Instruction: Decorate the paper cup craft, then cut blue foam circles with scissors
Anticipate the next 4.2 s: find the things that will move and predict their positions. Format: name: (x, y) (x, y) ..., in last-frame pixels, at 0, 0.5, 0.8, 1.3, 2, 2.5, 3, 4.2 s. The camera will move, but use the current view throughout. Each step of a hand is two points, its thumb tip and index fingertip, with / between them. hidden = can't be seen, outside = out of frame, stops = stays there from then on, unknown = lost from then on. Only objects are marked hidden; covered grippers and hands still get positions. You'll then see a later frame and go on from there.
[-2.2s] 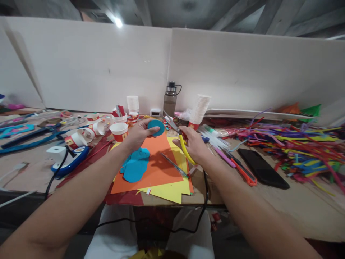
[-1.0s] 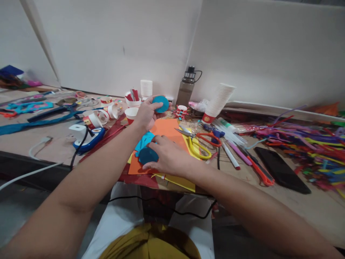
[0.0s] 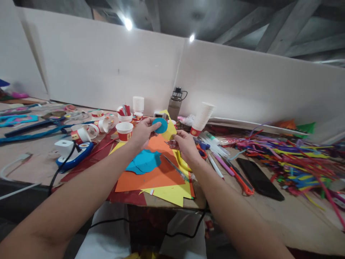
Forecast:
blue foam circle: (160, 126) (164, 133) (163, 132) (167, 133) (167, 131) (168, 132) (169, 132) (165, 132)
yellow paper scrap: (168, 126) (171, 122) (168, 120) (173, 121) (171, 121) (172, 122) (173, 122) (167, 118)
left hand: (162, 122)/(160, 122) (167, 131)/(162, 130) (167, 130)/(162, 130) (167, 129)/(165, 134) (167, 130)/(165, 133) (167, 130)/(165, 133) (168, 129)/(166, 133) (167, 129)/(166, 130)
right hand: (172, 136)/(172, 134) (170, 133)/(173, 134) (169, 132)/(169, 134) (171, 133)/(172, 136) (174, 129)/(172, 135) (171, 133)/(172, 137) (171, 132)/(173, 136) (175, 127)/(172, 133)

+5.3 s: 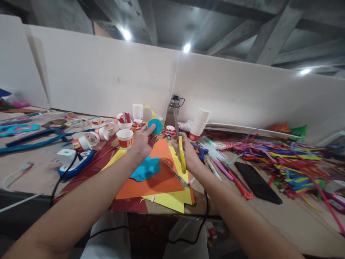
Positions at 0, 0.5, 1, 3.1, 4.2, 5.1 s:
yellow and red handled scissors: (180, 142) (166, 145) hidden hidden (173, 146) (175, 145)
yellow paper scrap: (153, 114) (147, 113) (147, 114) (154, 117) (158, 115) (162, 116)
left hand: (156, 124)/(152, 125) (154, 122)/(151, 125) (154, 122)/(150, 124) (158, 128)/(155, 128) (159, 127)/(156, 126) (162, 129)/(159, 129)
right hand: (172, 142)/(173, 136) (157, 148)/(159, 143) unknown

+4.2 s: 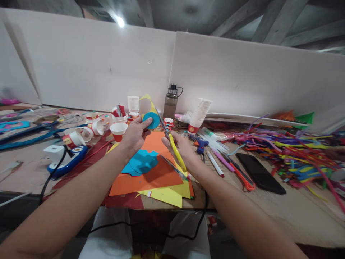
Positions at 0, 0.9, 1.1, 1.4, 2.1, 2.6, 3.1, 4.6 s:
blue foam circle: (151, 121) (153, 123) (153, 123) (153, 124) (155, 126) (154, 126) (153, 127) (153, 130)
yellow paper scrap: (151, 105) (156, 105) (157, 105) (158, 106) (161, 109) (161, 108) (162, 109) (165, 112)
left hand: (154, 118)/(151, 117) (157, 120)/(154, 120) (156, 121)/(154, 120) (156, 121)/(154, 121) (159, 123)/(158, 123) (158, 124)/(158, 123) (157, 125)/(158, 124) (157, 129)/(156, 129)
right hand: (162, 140)/(169, 144) (163, 140)/(169, 144) (164, 140)/(170, 145) (164, 141)/(172, 145) (166, 141)/(171, 146) (165, 141)/(172, 146) (165, 144)/(172, 147) (165, 146)/(172, 148)

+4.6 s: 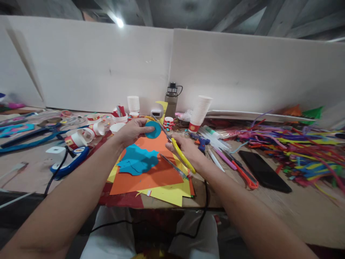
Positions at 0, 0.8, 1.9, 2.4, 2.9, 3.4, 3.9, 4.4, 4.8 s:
blue foam circle: (153, 129) (150, 133) (167, 134) (159, 130) (154, 124) stops
yellow and red handled scissors: (172, 142) (173, 147) (187, 127) (183, 127) (174, 137) stops
yellow paper scrap: (164, 111) (161, 119) hidden hidden hidden hidden hidden hidden hidden
left hand: (156, 128)/(155, 128) (153, 133)/(154, 132) (167, 132)/(165, 135) (164, 126)/(160, 128) (158, 121)/(153, 120) (155, 120)/(150, 121) (158, 122)/(153, 121) stops
right hand: (165, 145)/(171, 147) (164, 148)/(169, 149) (174, 129)/(181, 125) (172, 129)/(176, 126) (165, 140)/(165, 138) (163, 142)/(165, 141) (164, 141)/(167, 142) (165, 142)/(167, 142) (164, 142)/(165, 140)

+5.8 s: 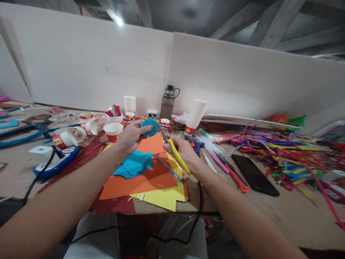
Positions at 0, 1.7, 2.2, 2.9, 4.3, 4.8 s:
blue foam circle: (150, 128) (156, 142) (161, 137) (151, 126) (154, 129) (164, 145)
yellow and red handled scissors: (170, 142) (171, 133) (182, 129) (170, 142) (175, 139) (180, 136)
left hand: (156, 126)/(154, 125) (160, 145)/(158, 144) (167, 136)/(164, 138) (155, 122)/(152, 123) (159, 126)/(156, 127) (171, 145)/(169, 146)
right hand: (163, 146)/(168, 148) (160, 141)/(164, 129) (167, 136)/(175, 129) (162, 144)/(162, 140) (166, 141)/(170, 144) (169, 140)/(172, 131)

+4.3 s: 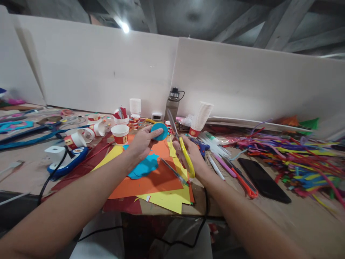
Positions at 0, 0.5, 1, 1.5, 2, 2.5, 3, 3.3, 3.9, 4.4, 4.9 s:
blue foam circle: (159, 132) (169, 147) (167, 140) (158, 130) (158, 130) (158, 130) stops
yellow and red handled scissors: (180, 141) (185, 139) (186, 136) (177, 144) (176, 144) (176, 144) (177, 144) (177, 145) stops
left hand: (164, 129)/(161, 130) (176, 148)/(173, 148) (171, 137)/(169, 138) (161, 126)/(159, 125) (161, 125)/(159, 125) (161, 125)/(159, 125) (161, 126)/(159, 126) stops
right hand: (171, 143)/(174, 146) (174, 142)/(177, 133) (177, 138)/(179, 134) (171, 145)/(170, 146) (169, 148)/(170, 148) (168, 148)/(170, 150) (169, 148)/(173, 151) (168, 149)/(173, 151) (168, 150)/(173, 152) (169, 150)/(177, 154) (169, 151)/(174, 154)

